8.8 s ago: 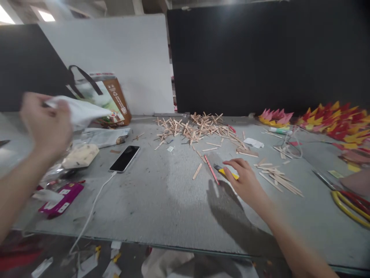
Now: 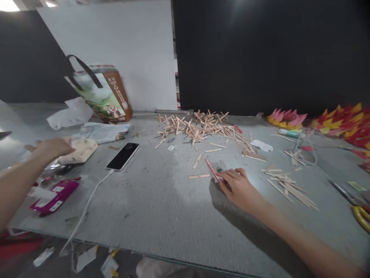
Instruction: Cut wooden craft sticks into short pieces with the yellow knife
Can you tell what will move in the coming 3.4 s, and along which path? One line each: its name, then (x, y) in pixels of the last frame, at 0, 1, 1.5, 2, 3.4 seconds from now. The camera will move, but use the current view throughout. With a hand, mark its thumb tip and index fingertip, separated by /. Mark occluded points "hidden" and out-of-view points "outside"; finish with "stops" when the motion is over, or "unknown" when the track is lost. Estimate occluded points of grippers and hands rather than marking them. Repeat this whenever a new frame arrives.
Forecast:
cream tissue packet: (79, 151) (84, 151) stops
right hand: (221, 180)/(215, 178) (220, 182)/(216, 182) (220, 181)/(216, 182) (217, 193)/(211, 178) (256, 266)/(226, 265)

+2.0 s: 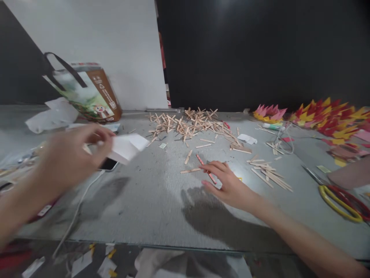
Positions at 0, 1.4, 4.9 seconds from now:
right hand: (205, 184)/(199, 171) (231, 236)/(209, 240) unknown

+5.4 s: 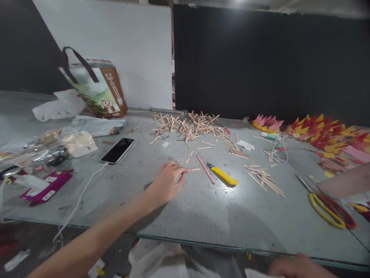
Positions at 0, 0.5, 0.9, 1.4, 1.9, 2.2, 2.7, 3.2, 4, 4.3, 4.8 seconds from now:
yellow utility knife: (223, 175) (223, 175) (217, 171) (217, 168) (217, 166) (222, 168) (216, 166) (213, 169) (206, 174) stops
red patterned pencil: (206, 169) (206, 169) (206, 169) (204, 161) stops
left hand: (184, 174)/(189, 174) (187, 173)/(187, 172) (190, 167)/(191, 169) (190, 169)/(188, 172) (191, 172)/(193, 173) (189, 169)/(191, 171) (188, 167)/(191, 165) (195, 186)/(196, 172) (197, 188)/(197, 175) stops

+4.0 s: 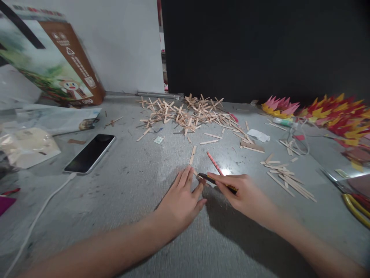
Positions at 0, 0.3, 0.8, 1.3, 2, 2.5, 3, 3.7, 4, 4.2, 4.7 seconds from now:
yellow utility knife: (219, 183) (219, 184) (216, 185) (214, 177) (226, 184) (215, 170) (204, 170) (199, 170) (204, 167) (214, 170) (213, 177)
left hand: (205, 200)/(204, 180) (202, 199)/(203, 182) (203, 200)/(205, 183) (203, 200)/(205, 184) (204, 199)/(205, 185) (205, 199)/(207, 181) (203, 199)/(208, 186) (203, 199)/(209, 186) (202, 197)/(209, 185) (203, 198)/(208, 185) (193, 178)/(196, 178)
right hand: (218, 185)/(205, 176) (218, 184)/(205, 177) (219, 188)/(204, 181) (212, 176)/(208, 183) (219, 177)/(210, 173) (207, 177)/(212, 177) (201, 173)/(206, 177) (207, 173)/(205, 176) (204, 170)/(207, 174) (207, 172)/(216, 181) (210, 182)/(211, 181)

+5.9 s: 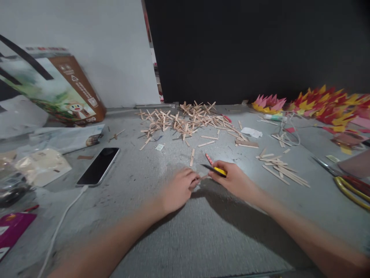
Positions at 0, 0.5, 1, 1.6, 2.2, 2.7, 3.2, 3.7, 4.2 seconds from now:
yellow utility knife: (217, 170) (210, 176) (208, 177) (204, 175) (201, 175) (200, 176) (202, 175) (202, 178) (203, 179)
flat wooden craft stick: (201, 178) (188, 161) (190, 162) (189, 162) (188, 163) (191, 164) (192, 163) (190, 170) (191, 170)
left hand: (198, 180)/(200, 183) (196, 168)/(189, 159) (197, 169)/(190, 160) (198, 169)/(190, 160) (197, 170)/(188, 162) (196, 172)/(191, 163) (197, 171)/(192, 159) (191, 176)/(198, 163) (192, 176)/(198, 163)
right hand: (209, 173)/(211, 173) (207, 178)/(199, 167) (207, 180)/(198, 167) (211, 184)/(199, 165) (209, 185)/(198, 165) (207, 188)/(198, 169) (208, 186)/(199, 168) (207, 186)/(197, 170) (207, 186)/(197, 170)

